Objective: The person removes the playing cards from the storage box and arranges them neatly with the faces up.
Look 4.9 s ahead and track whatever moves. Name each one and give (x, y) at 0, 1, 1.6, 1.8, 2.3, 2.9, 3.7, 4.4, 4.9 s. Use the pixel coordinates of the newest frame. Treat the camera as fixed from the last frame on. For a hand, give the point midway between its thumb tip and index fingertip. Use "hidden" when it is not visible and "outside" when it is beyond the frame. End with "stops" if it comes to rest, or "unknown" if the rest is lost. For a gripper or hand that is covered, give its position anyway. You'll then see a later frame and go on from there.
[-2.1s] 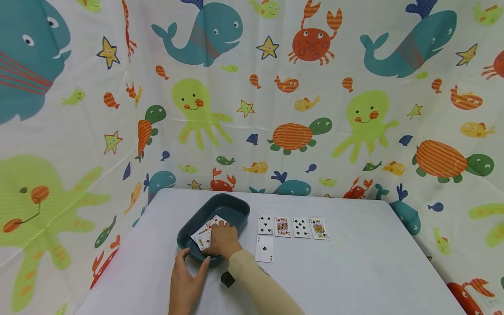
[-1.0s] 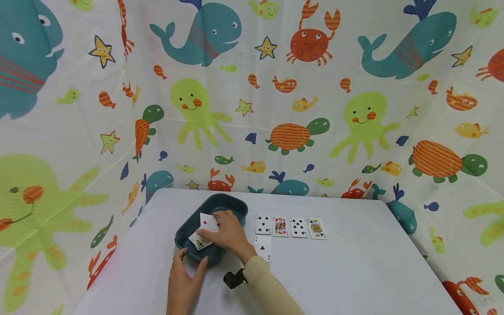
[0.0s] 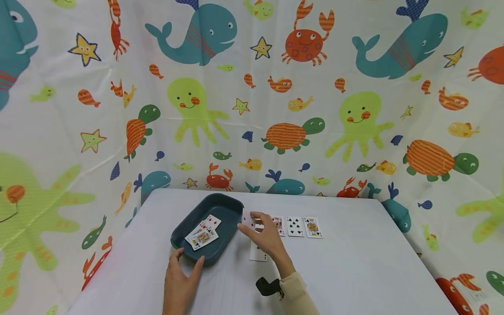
two of diamonds playing card: (248, 221) (273, 242) (275, 252) stops
right hand: (241, 221) (268, 241) (271, 254) (271, 258) (270, 257) (270, 252) (273, 224) (256, 215) (245, 211)

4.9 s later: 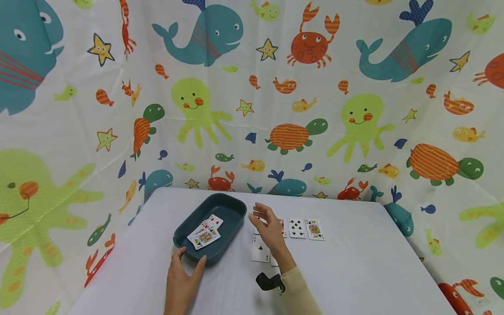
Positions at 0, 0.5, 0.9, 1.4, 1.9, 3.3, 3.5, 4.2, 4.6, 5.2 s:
black jack playing card: (204, 237) (204, 237) (204, 237) (204, 237) (204, 237) (200, 236) (199, 236) (200, 235) (201, 230) (212, 221)
right hand: (248, 211) (233, 209) (224, 211) (215, 213) (208, 214) (196, 237) (195, 239) (196, 239) (195, 229) (205, 219)

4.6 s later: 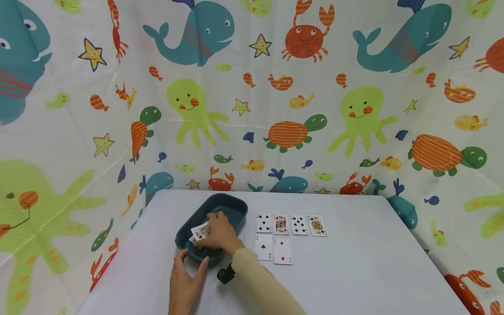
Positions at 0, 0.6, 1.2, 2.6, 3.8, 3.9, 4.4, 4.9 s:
black jack playing card: (202, 232) (213, 222) (230, 221) (285, 233) (310, 254) (310, 257) stops
right hand: (196, 231) (206, 221) (223, 218) (278, 231) (302, 253) (301, 257) (299, 262) (298, 260)

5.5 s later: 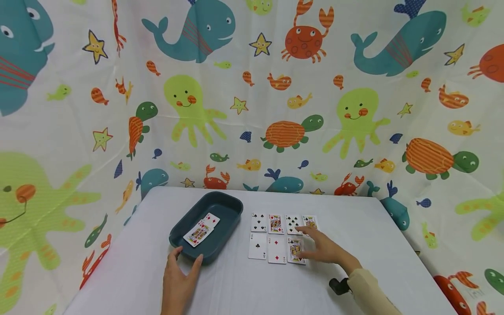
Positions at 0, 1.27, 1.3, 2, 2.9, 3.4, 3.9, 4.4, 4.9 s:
right hand: (292, 242) (280, 227) (279, 227) (245, 217) (212, 215) (203, 214) (194, 221) (188, 234) (191, 243)

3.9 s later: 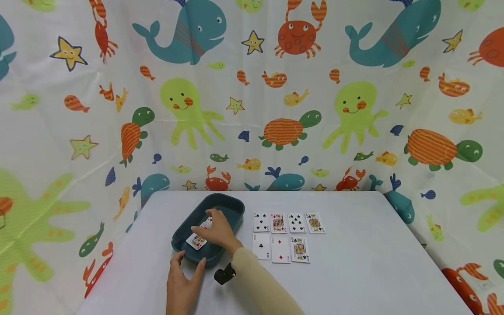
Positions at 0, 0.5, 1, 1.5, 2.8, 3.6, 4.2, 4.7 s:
king of hearts playing card: (198, 239) (198, 239) (197, 238) (196, 238) (198, 231) (216, 214) (247, 218) (267, 222)
right hand: (194, 220) (189, 234) (193, 242) (191, 242) (192, 231) (212, 214) (244, 217) (264, 224)

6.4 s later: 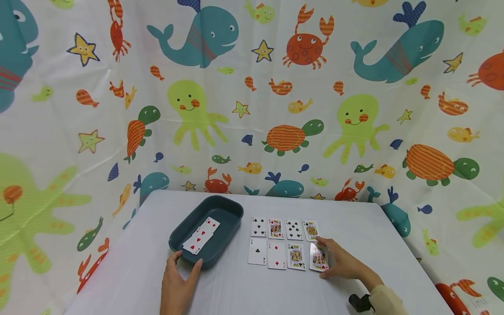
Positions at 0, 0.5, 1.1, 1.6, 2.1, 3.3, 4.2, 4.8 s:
right hand: (314, 257) (312, 255) (310, 234) (306, 227) (291, 216) (235, 204) (192, 225) (191, 240)

